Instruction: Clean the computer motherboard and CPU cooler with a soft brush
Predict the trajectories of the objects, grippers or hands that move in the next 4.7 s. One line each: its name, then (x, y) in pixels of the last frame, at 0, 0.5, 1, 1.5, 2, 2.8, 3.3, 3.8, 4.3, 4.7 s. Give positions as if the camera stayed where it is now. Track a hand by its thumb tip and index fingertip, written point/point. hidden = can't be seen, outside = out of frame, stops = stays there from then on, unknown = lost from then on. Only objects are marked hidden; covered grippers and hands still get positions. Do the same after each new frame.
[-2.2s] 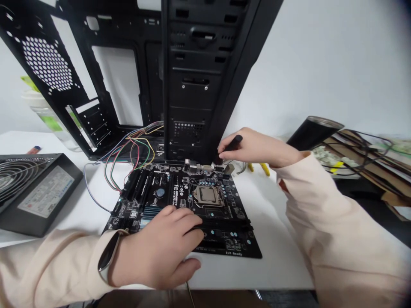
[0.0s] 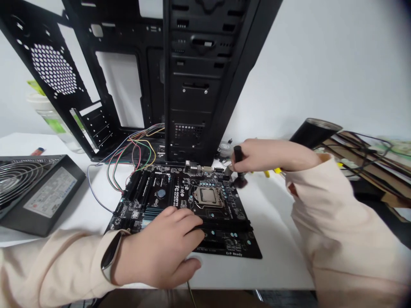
black soft-bristle brush: (240, 165) (226, 195) (210, 231) (206, 227) (202, 220) (205, 212) (216, 185) (212, 192) (201, 195) (204, 190)
left hand: (199, 262)/(201, 243) (200, 262)/(204, 241) (191, 218)/(191, 221) (195, 221)/(194, 226) (197, 211)/(198, 225) (205, 225)/(199, 217) (200, 226)/(198, 221) (205, 240)/(200, 219) (199, 236)/(200, 220) (199, 236)/(199, 220)
right hand: (235, 170)/(240, 175) (224, 199)/(227, 209) (222, 228)/(219, 233) (216, 224)/(214, 230) (206, 222)/(206, 223) (207, 220)/(208, 223) (213, 189)/(217, 198) (213, 197)/(212, 197) (199, 200)/(198, 201) (203, 194)/(197, 197)

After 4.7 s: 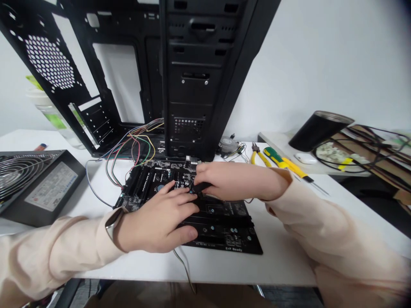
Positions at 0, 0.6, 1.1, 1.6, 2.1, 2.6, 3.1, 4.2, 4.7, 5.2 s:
black soft-bristle brush: (204, 186) (224, 169) (222, 173) (223, 172) (228, 155) (208, 178) (204, 186) (205, 171) (206, 174) (206, 183)
right hand: (203, 190)/(197, 192) (221, 177)/(229, 181) (225, 181)/(231, 183) (224, 179)/(231, 181) (216, 162)/(232, 168) (210, 181)/(207, 189) (207, 189)/(208, 194) (200, 178)/(203, 186) (205, 181)/(207, 187) (211, 186)/(212, 191)

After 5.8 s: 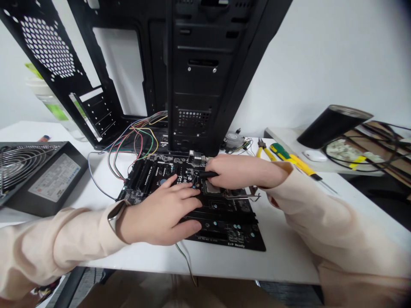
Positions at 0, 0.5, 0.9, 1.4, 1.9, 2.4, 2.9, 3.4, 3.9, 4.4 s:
black soft-bristle brush: (209, 175) (209, 172) (212, 168) (267, 143) (275, 169) (279, 173) (277, 166) (266, 166) (265, 167) (263, 164)
square silver CPU chip: (213, 187) (213, 186) (215, 187) (240, 153) (254, 166) (257, 172) (257, 164) (244, 164) (245, 168) (244, 168)
left hand: (200, 224)/(201, 211) (201, 223)/(201, 210) (200, 224)/(202, 210) (197, 222)/(201, 212) (193, 218)/(198, 211) stops
right hand: (215, 178)/(216, 185) (215, 177)/(215, 183) (212, 184)/(214, 181) (235, 150)/(239, 150) (249, 164)/(250, 163) (252, 167)/(256, 165) (252, 156)/(254, 158) (245, 159)/(239, 156) (246, 165)/(241, 164) (244, 165)/(241, 166)

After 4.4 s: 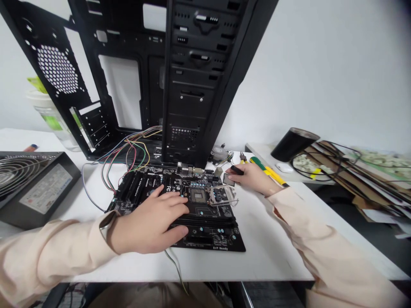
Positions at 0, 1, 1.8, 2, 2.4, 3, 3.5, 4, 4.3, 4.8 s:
black soft-bristle brush: (244, 175) (237, 177) (251, 169) (254, 176) (244, 171) (229, 187) (230, 187) (237, 179) stops
left hand: (184, 228)/(188, 217) (185, 228)/(187, 219) (185, 228)/(187, 220) (184, 224)/(186, 221) (181, 215)/(184, 213) (182, 216)/(184, 214) (183, 213)/(183, 211) (195, 205)/(197, 200) stops
right hand: (229, 176)/(227, 177) (227, 181)/(223, 177) (247, 151)/(240, 159) (261, 145)/(247, 163) (267, 155)/(237, 166) (225, 188)/(217, 188) (230, 186)/(220, 185) (232, 177)/(225, 177) stops

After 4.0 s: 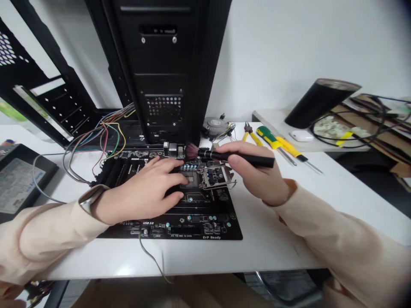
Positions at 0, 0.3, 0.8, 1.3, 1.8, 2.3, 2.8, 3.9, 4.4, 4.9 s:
black soft-bristle brush: (229, 157) (229, 157) (228, 158) (225, 159) (227, 156) (229, 155) (228, 155) (228, 155) (234, 160) (232, 170)
left hand: (181, 191)/(187, 185) (180, 191)/(183, 187) (180, 191)/(186, 186) (183, 181)/(184, 188) (187, 176)/(184, 182) (199, 175)/(192, 177) (203, 184)/(199, 185) unknown
right hand: (223, 155)/(215, 156) (222, 155)/(215, 156) (221, 157)/(213, 158) (219, 159)/(212, 159) (222, 155)/(214, 155) (223, 153)/(214, 152) (222, 155)/(214, 153) (221, 156)/(215, 155) (221, 163)/(217, 157) (214, 173)/(209, 171)

